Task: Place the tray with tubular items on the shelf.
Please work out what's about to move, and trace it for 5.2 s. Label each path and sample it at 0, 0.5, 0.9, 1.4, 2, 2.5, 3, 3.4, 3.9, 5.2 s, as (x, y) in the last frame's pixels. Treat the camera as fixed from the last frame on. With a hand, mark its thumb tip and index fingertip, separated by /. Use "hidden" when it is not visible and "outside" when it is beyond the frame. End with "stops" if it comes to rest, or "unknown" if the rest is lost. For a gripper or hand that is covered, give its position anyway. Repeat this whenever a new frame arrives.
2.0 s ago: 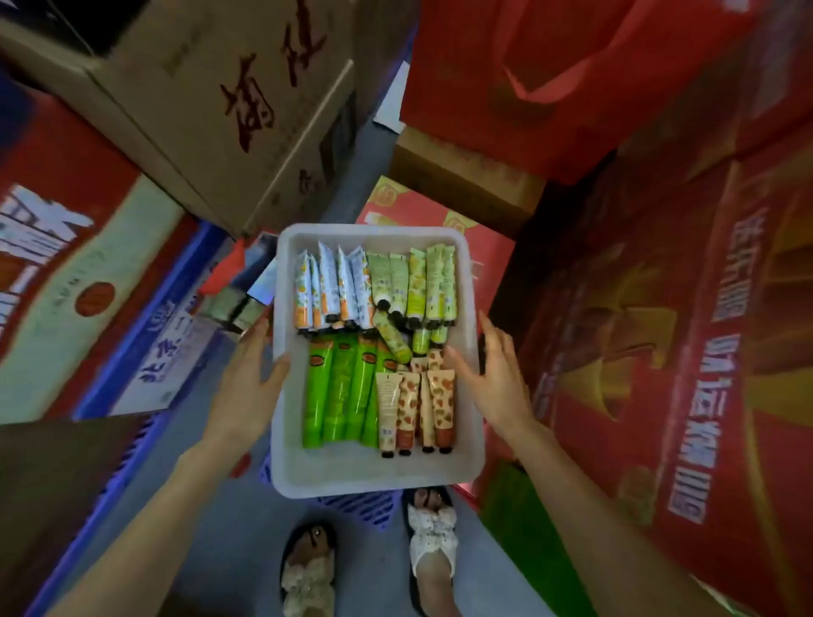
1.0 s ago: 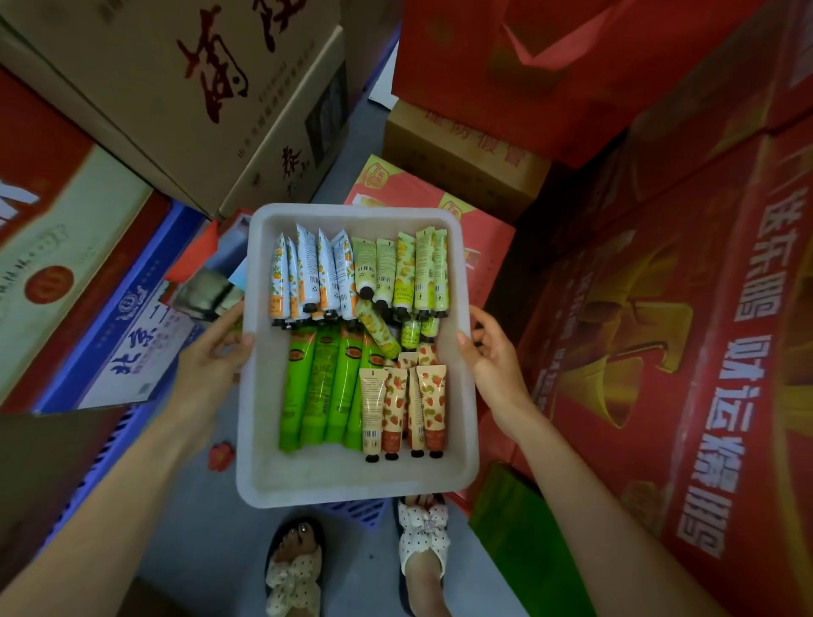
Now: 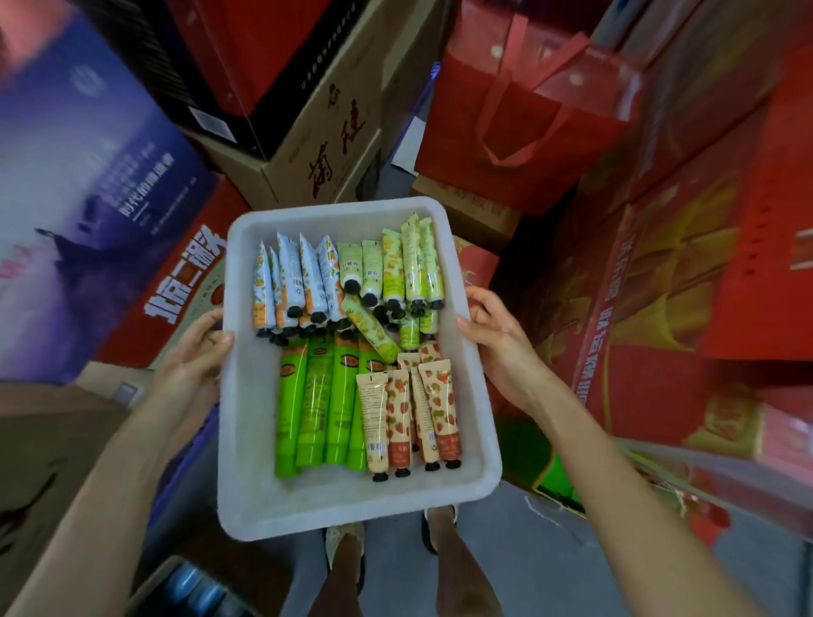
white plastic tray: (353, 365) (323, 437) outside hidden hidden hidden hidden hidden hidden hidden
green tube with orange band: (291, 408) (212, 488) outside hidden hidden hidden hidden hidden hidden hidden
green tube with orange band: (315, 402) (258, 475) outside hidden hidden hidden hidden hidden hidden hidden
green tube with orange band: (342, 399) (302, 475) outside hidden hidden hidden hidden hidden hidden hidden
green tube with orange band: (361, 407) (343, 469) (393, 604) outside hidden hidden hidden hidden hidden hidden
left hand: (233, 337)/(244, 312) (99, 370)/(121, 307) outside unknown
right hand: (453, 321)/(450, 294) (523, 344)/(511, 289) outside unknown

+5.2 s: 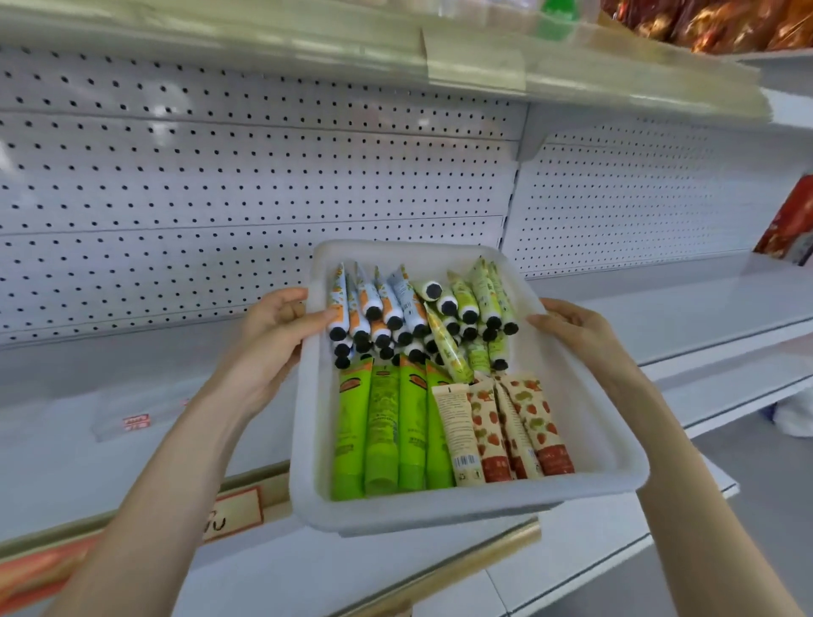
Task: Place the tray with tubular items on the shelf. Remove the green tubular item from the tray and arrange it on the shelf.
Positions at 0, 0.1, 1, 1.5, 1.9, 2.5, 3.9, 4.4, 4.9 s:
white plastic tray: (445, 385) (450, 367) (409, 338) (396, 334) stops
green tube with orange band: (352, 429) (363, 412) (347, 373) (335, 367) (330, 364) (332, 358) (333, 370) (332, 359) (322, 301)
green tube with orange band: (382, 429) (401, 405) (390, 348) (375, 345) (364, 347) (342, 348) (333, 345) stops
green tube with orange band: (412, 426) (423, 406) (394, 357) (381, 352) (374, 351) (369, 351) stops
green tube with orange band: (437, 430) (448, 406) (417, 349) (403, 344) (393, 345) (381, 345) (374, 347) stops
left hand: (335, 310)/(316, 285) (349, 302)/(329, 279) (326, 304)/(321, 291) (311, 298)/(298, 289) (307, 296)/(301, 289) (300, 312)/(291, 293) (301, 318)/(296, 293) (304, 317)/(300, 293) (317, 302)/(312, 283)
right hand: (528, 313)/(523, 305) (525, 299)/(520, 292) (454, 285)/(452, 282) (442, 281)/(438, 279) (439, 281)/(437, 281) (440, 276)/(445, 268) (313, 352)/(326, 337) (312, 338)/(318, 329) (321, 285)/(326, 272)

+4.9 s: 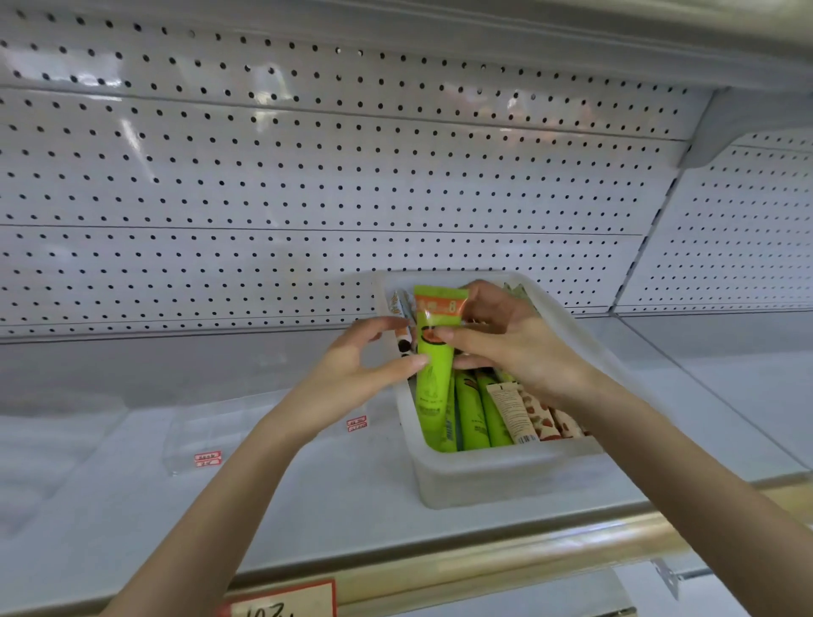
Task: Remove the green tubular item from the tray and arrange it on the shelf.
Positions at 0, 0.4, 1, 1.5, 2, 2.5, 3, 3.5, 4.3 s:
green tube with orange band: (436, 356) (443, 313) (357, 324) (349, 329) (294, 307) (209, 327) (36, 353) outside (120, 330)
green tube with orange band: (445, 427) (445, 427) (445, 427) (426, 421) (439, 368) (457, 298) (255, 337) (174, 316) (251, 306)
left hand: (430, 358)/(419, 322) (458, 351)/(451, 325) (371, 359)/(374, 327) (362, 360)/(366, 329) (323, 340)/(317, 311) (263, 353)/(244, 324) (75, 381)/(96, 345) (10, 370)/(27, 338) (130, 350)/(155, 332)
right hand: (436, 333)/(444, 317) (459, 284)/(461, 258) (438, 378)/(442, 366) (412, 425)/(414, 417) (424, 363)/(421, 351) (422, 241)/(400, 253) (302, 285)/(303, 264) (314, 265)/(324, 264) (320, 296)/(327, 278)

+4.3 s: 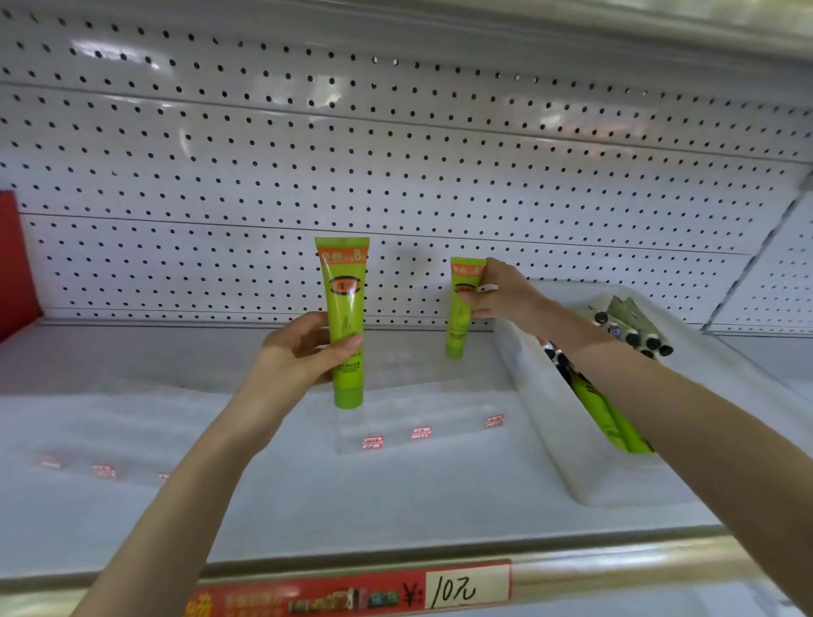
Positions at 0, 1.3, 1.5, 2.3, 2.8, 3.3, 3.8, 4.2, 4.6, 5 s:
green tube with orange band: (344, 322) (340, 326) (339, 330) (387, 338) (419, 340) (448, 328) (456, 349) (453, 348) (456, 339) (456, 339)
green tube with orange band: (461, 307) (450, 335) (449, 336) (446, 304) stops
left hand: (359, 339)/(358, 325) (348, 343)/(350, 330) (347, 345)/(349, 332) (394, 353)/(389, 337) (424, 359)/(414, 345) (412, 393)/(379, 347) (371, 423)/(341, 398) (364, 424)/(346, 374) (362, 409)/(351, 343) (433, 425)/(417, 349)
right hand: (459, 300)/(462, 283) (452, 331)/(459, 310) (451, 334)/(455, 314) (485, 262)/(486, 248) (415, 299)/(426, 284) (453, 308)/(465, 289) (458, 339)/(461, 312) (459, 338)/(458, 306) (511, 318)/(509, 303) (583, 388)/(586, 341)

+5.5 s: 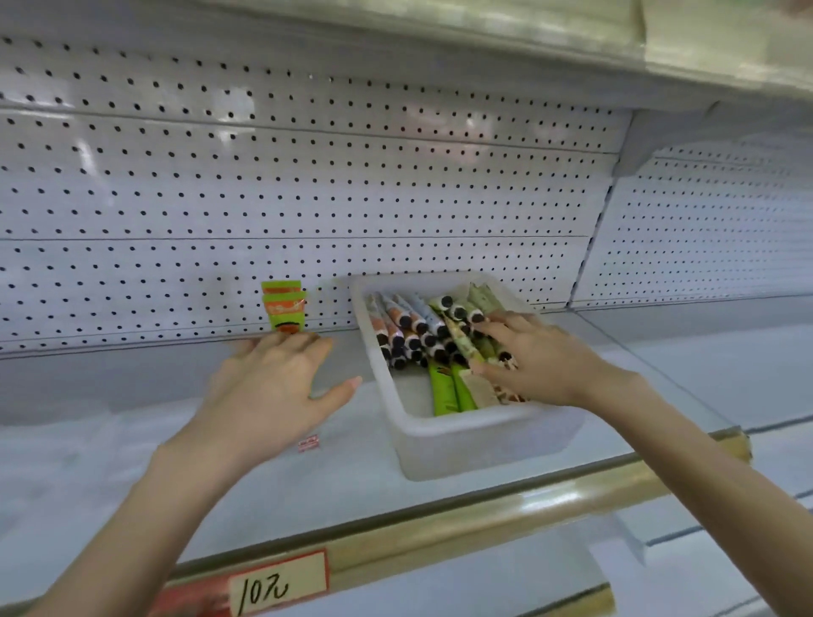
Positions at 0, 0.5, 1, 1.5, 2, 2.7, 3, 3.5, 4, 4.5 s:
green tube with orange band: (443, 389) (443, 389) (422, 398) (422, 399) (426, 372) (424, 320) (410, 323) (405, 315) (388, 291) (350, 273)
green tube with orange band: (464, 389) (464, 389) (464, 389) (464, 389) (464, 389) (464, 389) (464, 389) (449, 398) (436, 392) (416, 369)
left hand: (356, 380)/(344, 326) (425, 352)/(396, 317) (410, 356)/(389, 335) (394, 359)/(374, 343) (408, 353)/(386, 337) (442, 343)/(434, 327) (429, 341)/(422, 326) (430, 332)/(416, 316) (406, 310)/(401, 294) (370, 295)/(366, 280)
right hand: (470, 360)/(470, 315) (440, 398)/(446, 370) (420, 399)/(429, 379) (403, 414)/(418, 366) (417, 367)/(419, 329) (425, 283)/(430, 264) (440, 288)/(432, 299) (435, 397)/(445, 373) (422, 391)/(452, 338) (410, 375)/(406, 350)

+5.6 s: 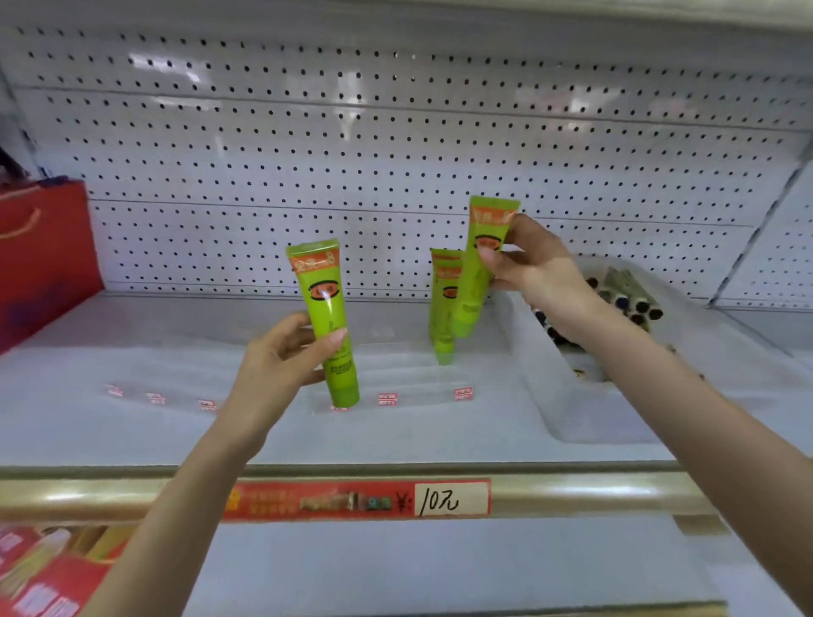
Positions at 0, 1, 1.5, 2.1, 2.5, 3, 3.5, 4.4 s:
green tube with orange band: (329, 323) (337, 299) (361, 286) (438, 279) (439, 294) (466, 306) (462, 329) (457, 333)
green tube with orange band: (479, 266) (452, 320) (456, 316) (451, 310) stops
left hand: (339, 333)/(340, 319) (349, 312)/(351, 301) (369, 301)/(371, 290) (443, 311)/(447, 289) (446, 324)/(445, 306) (390, 368)/(365, 346) (386, 386)/(368, 348) (397, 355)/(390, 311)
right hand: (479, 248)/(478, 234) (455, 316)/(447, 292) (470, 304)/(464, 288) (453, 247)/(449, 251) (444, 280)/(441, 255) (470, 297)/(476, 271) (464, 324)/(461, 295) (529, 285)/(520, 276)

